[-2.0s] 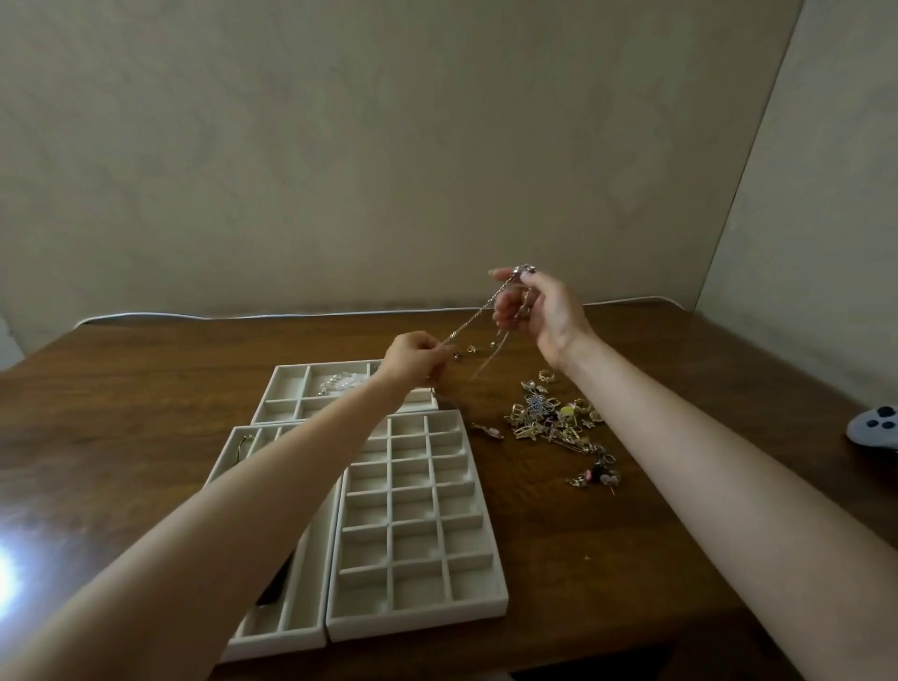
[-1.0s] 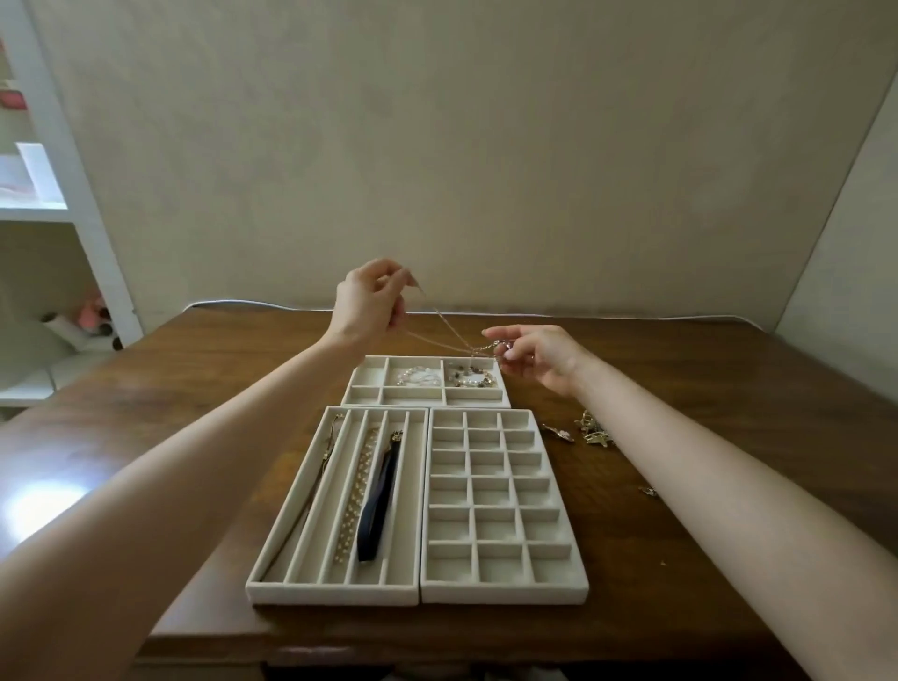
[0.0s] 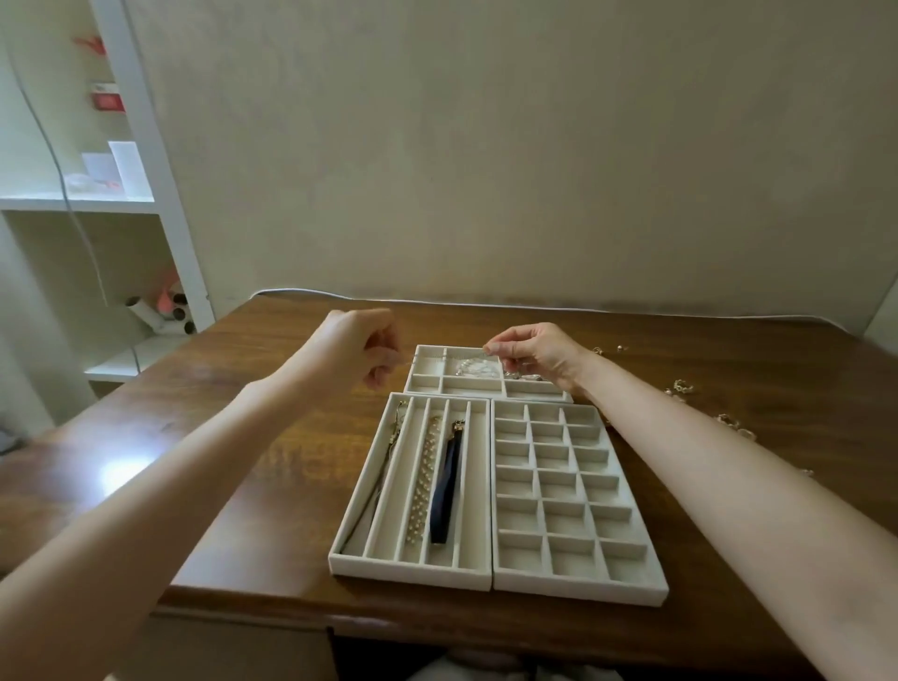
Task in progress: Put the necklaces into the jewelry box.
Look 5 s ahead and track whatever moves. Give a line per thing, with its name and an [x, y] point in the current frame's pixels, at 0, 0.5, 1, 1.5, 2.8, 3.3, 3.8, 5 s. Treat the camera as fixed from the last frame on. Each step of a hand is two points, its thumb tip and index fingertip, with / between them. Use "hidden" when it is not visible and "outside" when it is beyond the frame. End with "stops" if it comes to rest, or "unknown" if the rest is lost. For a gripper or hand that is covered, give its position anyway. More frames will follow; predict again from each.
silver necklace with purple pendant: [442, 357] [392, 443] [393, 466] [398, 482] [393, 495] stops
multi-strand silver chain necklace: [672, 417] [672, 417] [672, 417] [672, 417] [672, 417] [672, 417] hidden [679, 360]
left hand: [384, 356]/[388, 359] [396, 498]/[396, 498] [403, 534]/[403, 526] [399, 431]/[389, 438] [397, 401]/[411, 391] [459, 403]/[470, 376] [581, 415]/[588, 391] [656, 368]/[642, 346]
right hand: [489, 352]/[486, 354] [420, 395]/[417, 386] [419, 404]/[405, 399] [436, 404]/[426, 401] [430, 382]/[418, 382] [481, 385]/[471, 385] [622, 387]/[611, 388] [673, 341]/[675, 339]

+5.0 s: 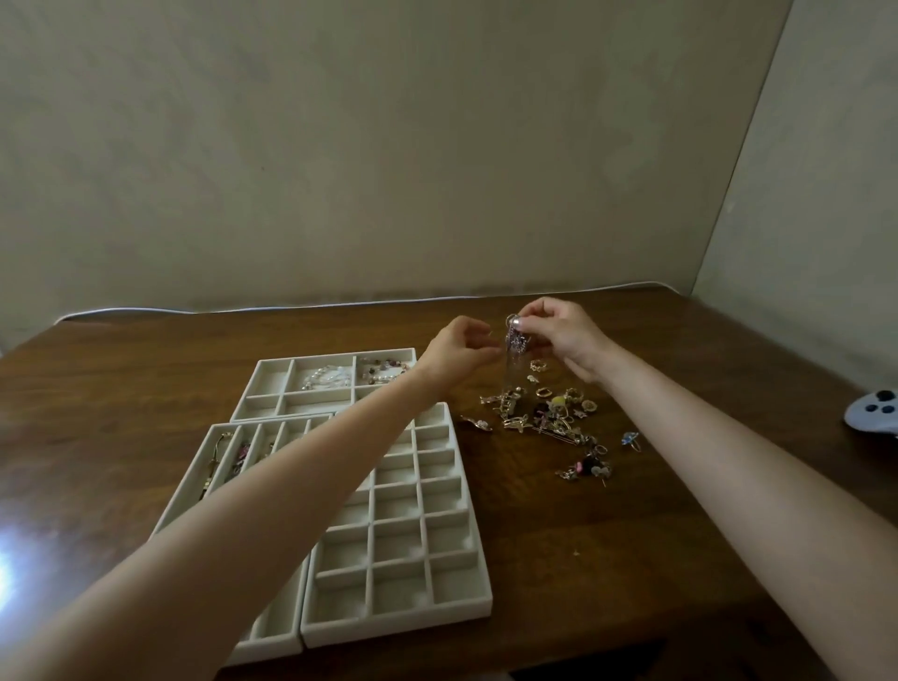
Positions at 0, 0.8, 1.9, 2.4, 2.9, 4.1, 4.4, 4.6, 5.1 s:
multi-strand silver chain necklace: [516, 344] [499, 321] [487, 328] [455, 352] [454, 346] [445, 320] [451, 320] [452, 320] [458, 327]
left hand: [500, 354]/[488, 333] [469, 281]/[473, 288] [472, 345]/[462, 325] [474, 297]/[471, 303] [447, 283]/[441, 280] [446, 241]/[451, 235] [443, 232]/[438, 232] [441, 236]/[436, 239] [441, 224]/[445, 233]
right hand: [513, 325]/[514, 323] [499, 291]/[497, 290] [489, 283]/[479, 263] [475, 287]/[471, 270] [468, 299]/[464, 293] [443, 250]/[435, 244] [454, 215]/[455, 226] [454, 217]/[456, 234] [455, 228]/[461, 240]

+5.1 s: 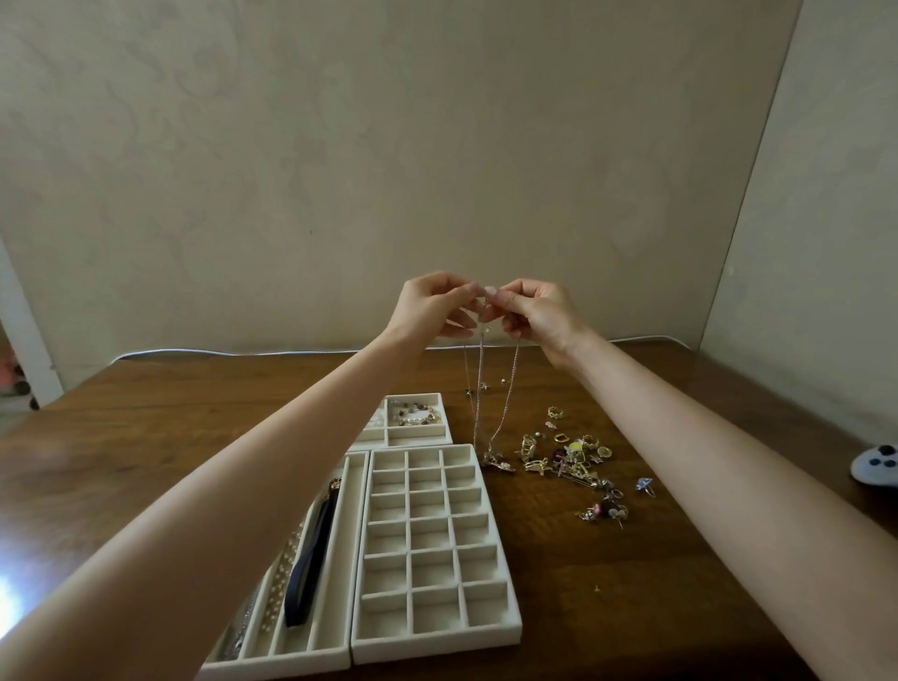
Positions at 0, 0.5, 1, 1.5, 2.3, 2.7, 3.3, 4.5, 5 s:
multi-strand silver chain necklace: [490, 376] [484, 372] [476, 377] [460, 355] [506, 367] [516, 372] [506, 380] stops
left hand: [474, 289]/[477, 296] [484, 321]/[486, 335] [475, 319]/[468, 330] [426, 397]/[428, 404] [476, 363]/[489, 381] [479, 373]/[506, 383] [490, 365]/[509, 364] [502, 390]/[508, 369] [504, 391]/[510, 376]
right hand: [485, 292]/[491, 302] [486, 297]/[477, 291] [493, 287]/[484, 303] [500, 274]/[492, 285] [513, 354]/[508, 320] [524, 401]/[531, 339] [505, 399]/[511, 352] [512, 389]/[527, 354] [505, 399]/[526, 346]

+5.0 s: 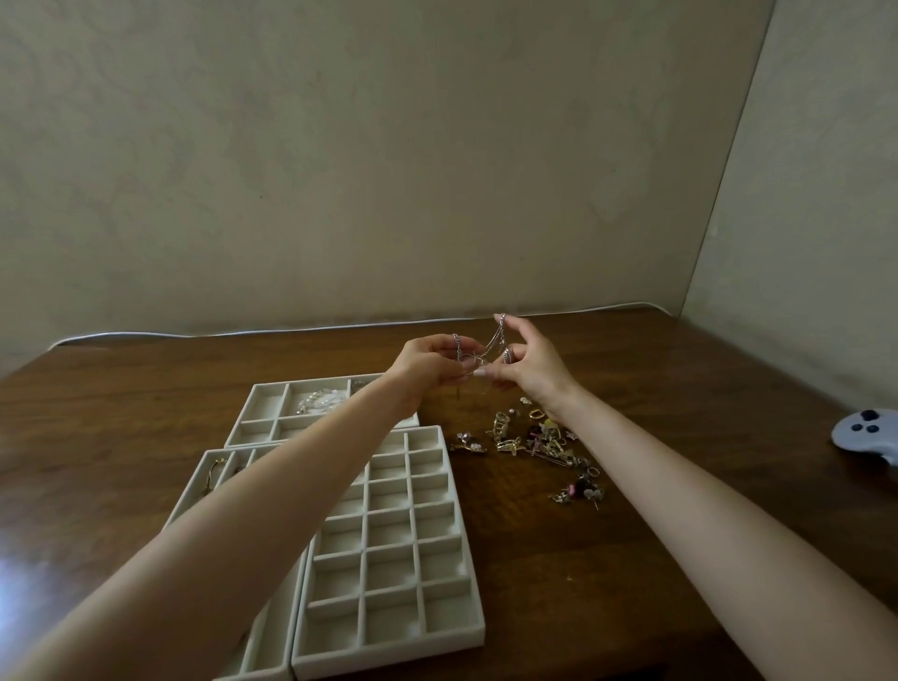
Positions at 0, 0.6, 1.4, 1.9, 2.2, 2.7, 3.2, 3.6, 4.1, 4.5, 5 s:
multi-strand silver chain necklace: [480, 354] [480, 361] [487, 353] [449, 307] [426, 318] [369, 342] [314, 450] [287, 491] [287, 498] [290, 509] [305, 541]
left hand: [473, 367]/[480, 350] [467, 369]/[482, 341] [433, 319]/[442, 330] [377, 321]/[380, 335] [336, 335]/[347, 335] [277, 355]/[281, 364] [267, 530]/[262, 534] [278, 620]/[266, 629] [286, 636]/[296, 640] [261, 666]/[275, 643] [277, 512]/[284, 520]
right hand: [475, 376]/[497, 317] [477, 391]/[488, 333] [532, 292]/[526, 286] [529, 268]/[526, 270] [514, 288]/[517, 291] [464, 304]/[467, 303] [361, 377]/[360, 374] [325, 401]/[317, 400] [317, 419]/[305, 408] [333, 421]/[319, 411] [309, 452]/[297, 428]

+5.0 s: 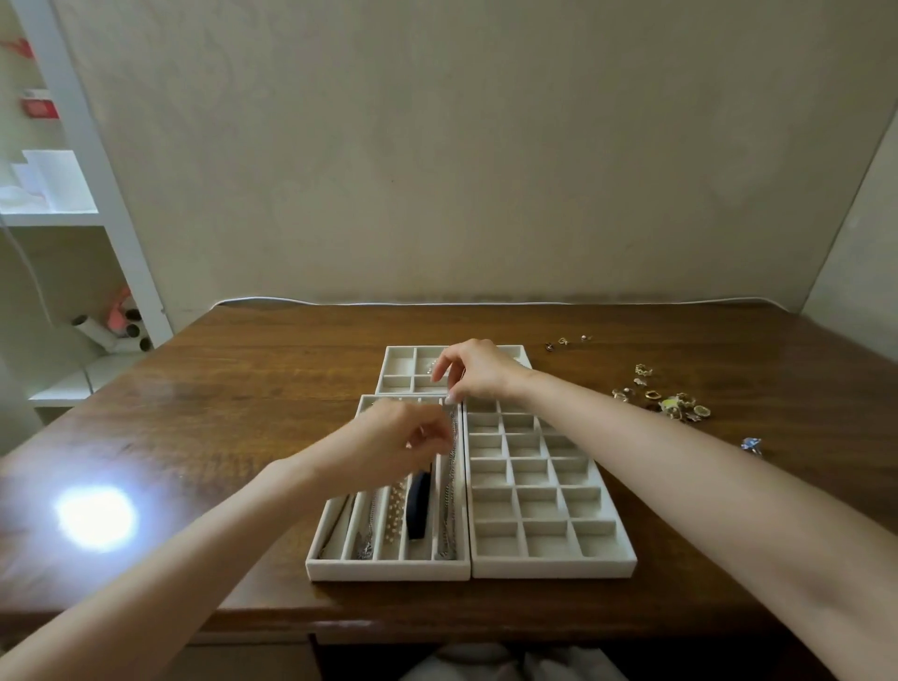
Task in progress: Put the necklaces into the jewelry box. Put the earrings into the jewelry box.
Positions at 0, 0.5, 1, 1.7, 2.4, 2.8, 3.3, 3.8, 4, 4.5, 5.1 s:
multi-strand silver chain necklace: [449, 477] [451, 480] [454, 455] [463, 498] stops
gold hoop earring: [643, 371] [643, 371] [643, 371] [643, 371] [643, 371] [645, 368] [628, 380] [628, 380] [628, 380] [624, 373] [567, 369]
gold hoop earring: hidden hidden hidden hidden hidden hidden hidden [675, 396] [669, 394] [662, 362] [592, 362]
small gold drop earring: [621, 398] [621, 398] [621, 398] [621, 398] [621, 398] [616, 395] [586, 381] [584, 388] [587, 395] [587, 395] hidden
left hand: [447, 443]/[452, 450] [450, 522]/[452, 519] [454, 559]/[457, 543] [499, 410]/[493, 393] [611, 389]/[594, 378] [622, 397]/[599, 385] [592, 374]/[581, 367] [590, 376]/[581, 373] [613, 363]/[599, 356] [626, 369]/[620, 365] [565, 370]/[560, 366]
right hand: [447, 405]/[435, 384] [450, 375]/[443, 377] [439, 395]/[434, 397] [500, 364]/[493, 364] [657, 372]/[644, 371] [663, 371]/[640, 360] [659, 363]/[634, 358] [679, 405]/[661, 389] [671, 396]/[660, 386] [670, 366]/[650, 361] [596, 365]/[588, 359]

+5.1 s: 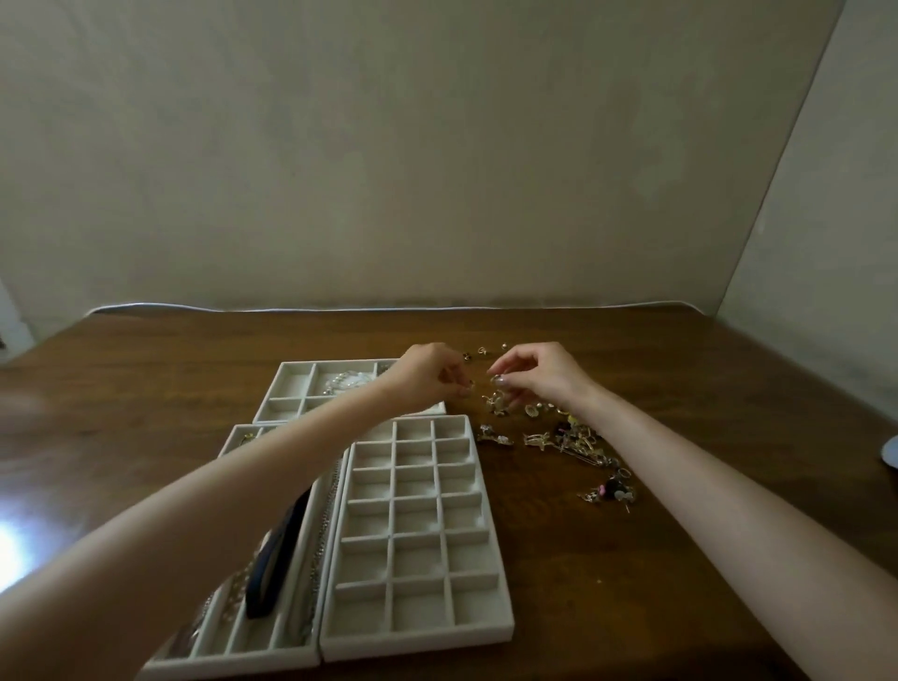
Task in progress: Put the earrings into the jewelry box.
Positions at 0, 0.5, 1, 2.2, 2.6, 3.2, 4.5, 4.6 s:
gold hoop earring: [467, 389] [446, 426] stops
gold hoop earring: [497, 379] [465, 401] [450, 419] [454, 432] stops
long gold link earrings: [537, 441] [537, 441] [537, 441] [537, 441] [535, 441] [512, 403] [398, 391] [396, 389]
left hand: [468, 389]/[465, 384] [453, 428]/[455, 420] [440, 408]/[440, 407] [477, 408]/[477, 402] [498, 403]/[491, 395] [516, 409]/[510, 404] [383, 383]/[385, 380] [382, 379]/[378, 375]
right hand: [502, 382]/[493, 376] [467, 401]/[463, 396] [446, 411]/[450, 412] [497, 411]/[491, 406] [526, 454]/[521, 428] [513, 407]/[524, 392] [415, 395]/[407, 386] [410, 388]/[403, 378]

